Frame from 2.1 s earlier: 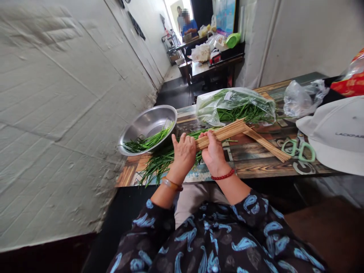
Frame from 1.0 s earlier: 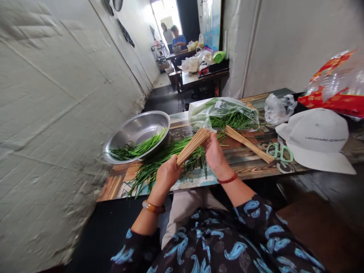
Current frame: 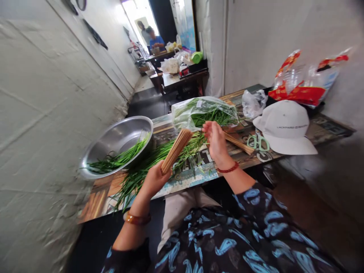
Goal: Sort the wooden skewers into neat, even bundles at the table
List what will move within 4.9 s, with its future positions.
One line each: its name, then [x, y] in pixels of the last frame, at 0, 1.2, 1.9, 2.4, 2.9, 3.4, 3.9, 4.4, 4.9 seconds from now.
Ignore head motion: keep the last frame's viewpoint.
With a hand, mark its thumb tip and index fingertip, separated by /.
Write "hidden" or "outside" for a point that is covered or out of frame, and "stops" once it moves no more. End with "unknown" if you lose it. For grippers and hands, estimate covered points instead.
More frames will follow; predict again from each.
thick bundle of wooden skewers: [176, 151] [195, 151] [196, 153] [194, 154] [191, 158] [188, 159] [186, 161] [187, 162] [213, 126]
left hand: [173, 170]/[170, 170] [197, 165]/[195, 161] [184, 172]/[187, 172] [183, 171]/[181, 173] [180, 158]/[186, 160] [187, 179]/[188, 179] [188, 180]/[191, 179] [193, 182]/[193, 179] [222, 152]/[216, 139]
right hand: [211, 123]/[206, 125] [195, 130]/[198, 134] [196, 133]/[197, 134] [194, 139]/[196, 138] [190, 142]/[194, 141] [187, 142]/[189, 140] [182, 145]/[184, 142] [182, 143]/[184, 143] [200, 121]/[204, 122]

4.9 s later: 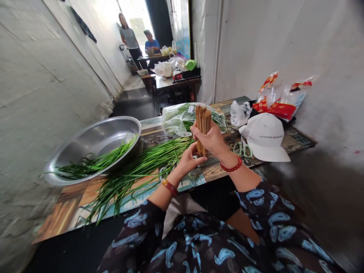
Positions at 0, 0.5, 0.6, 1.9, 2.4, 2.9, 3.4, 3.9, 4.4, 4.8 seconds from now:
thick bundle of wooden skewers: [202, 133] [206, 136] [203, 138] [205, 137] [187, 151] [180, 160] [172, 165] [162, 166] [166, 164] [163, 163]
thin bundle of wooden skewers: hidden hidden hidden hidden [218, 141] [218, 143] [201, 158] [183, 154] [180, 160] [189, 153]
left hand: [209, 159]/[205, 146] [211, 163]/[208, 153] [208, 165]/[208, 157] [214, 157]/[211, 157] [198, 162]/[195, 163] [193, 167]/[190, 168] [188, 169]/[185, 170] [180, 171]/[180, 164] [184, 173]/[184, 164] [181, 170]/[180, 167]
right hand: [190, 128]/[194, 128] [198, 124]/[200, 125] [196, 126]/[199, 127] [196, 131]/[195, 130] [219, 144]/[219, 141] [217, 148]/[218, 147] [200, 156]/[202, 158] [181, 150]/[184, 154] [177, 157]/[178, 161] [186, 151]/[187, 154]

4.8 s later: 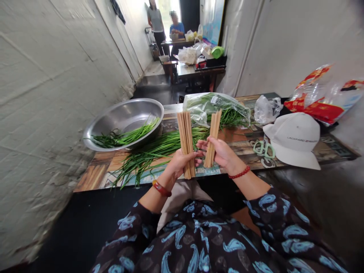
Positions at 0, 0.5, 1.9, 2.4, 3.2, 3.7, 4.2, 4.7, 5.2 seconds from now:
thick bundle of wooden skewers: [187, 144] [225, 137] [225, 141] stops
thin bundle of wooden skewers: [213, 139] [258, 128] [202, 151] [199, 149] [172, 160] [194, 165] [195, 169] [192, 170] [191, 169]
left hand: [200, 154]/[198, 152] [214, 143]/[213, 140] [214, 132]/[206, 141] [204, 128]/[198, 138] [198, 175]/[199, 160] [202, 171]/[197, 175] [207, 159]/[205, 157] [203, 159]/[201, 158] [199, 157]/[203, 161]
right hand: [206, 138]/[207, 141] [249, 129]/[251, 135] [218, 135]/[210, 141] [210, 122]/[205, 122] [200, 174]/[202, 175] [214, 154]/[212, 148] [204, 157]/[201, 154] [207, 162]/[207, 167] [216, 166]/[217, 173]

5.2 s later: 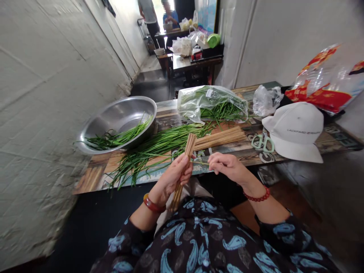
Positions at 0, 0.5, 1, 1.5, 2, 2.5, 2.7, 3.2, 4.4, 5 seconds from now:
thick bundle of wooden skewers: [219, 139] [219, 139] [219, 139] [219, 139] [219, 139] [219, 139] [219, 139] [219, 139] [221, 135] [203, 109]
thin bundle of wooden skewers: [183, 169] [188, 164] [175, 171] [171, 171] [176, 164] [183, 131] [175, 141] [207, 129] [239, 125] [224, 113]
left hand: [191, 157]/[196, 160] [197, 165]/[199, 163] [187, 170]/[186, 169] [187, 167]/[185, 166] [188, 167]/[185, 164] [179, 146]/[175, 140] [168, 125]/[177, 127] [207, 121]/[207, 115] [220, 135]/[218, 135] [217, 123]/[219, 124]
right hand: [209, 165]/[210, 173] [212, 145]/[211, 150] [205, 154]/[203, 156] [196, 158]/[194, 162] [200, 159]/[192, 147] [191, 156]/[196, 158] [184, 167]/[189, 168] [199, 147]/[200, 146] [230, 135]/[227, 138] [218, 129]/[216, 122]

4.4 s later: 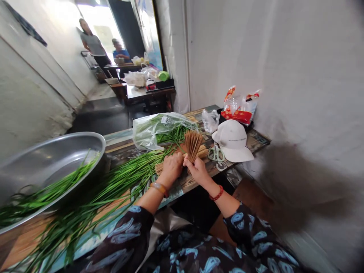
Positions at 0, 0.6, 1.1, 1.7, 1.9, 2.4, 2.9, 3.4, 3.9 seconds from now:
thick bundle of wooden skewers: [182, 159] [157, 142] [170, 147] [164, 144] [172, 148] [166, 149] [132, 140] [102, 156] outside
thin bundle of wooden skewers: [192, 149] [178, 141] hidden hidden hidden hidden hidden hidden hidden
left hand: [182, 160]/[181, 160] [173, 151]/[176, 151] [184, 159]/[178, 151] [178, 149]/[176, 144] [183, 155]/[180, 146] [182, 152]/[177, 150] [160, 147]/[149, 140] [133, 161]/[126, 158] unknown
right hand: [186, 160]/[186, 162] [175, 157]/[173, 150] [176, 164]/[175, 148] [166, 173]/[174, 145] [171, 167]/[173, 150] [169, 174]/[174, 160] [144, 178]/[149, 162] [126, 191]/[127, 170] [75, 211]/outside

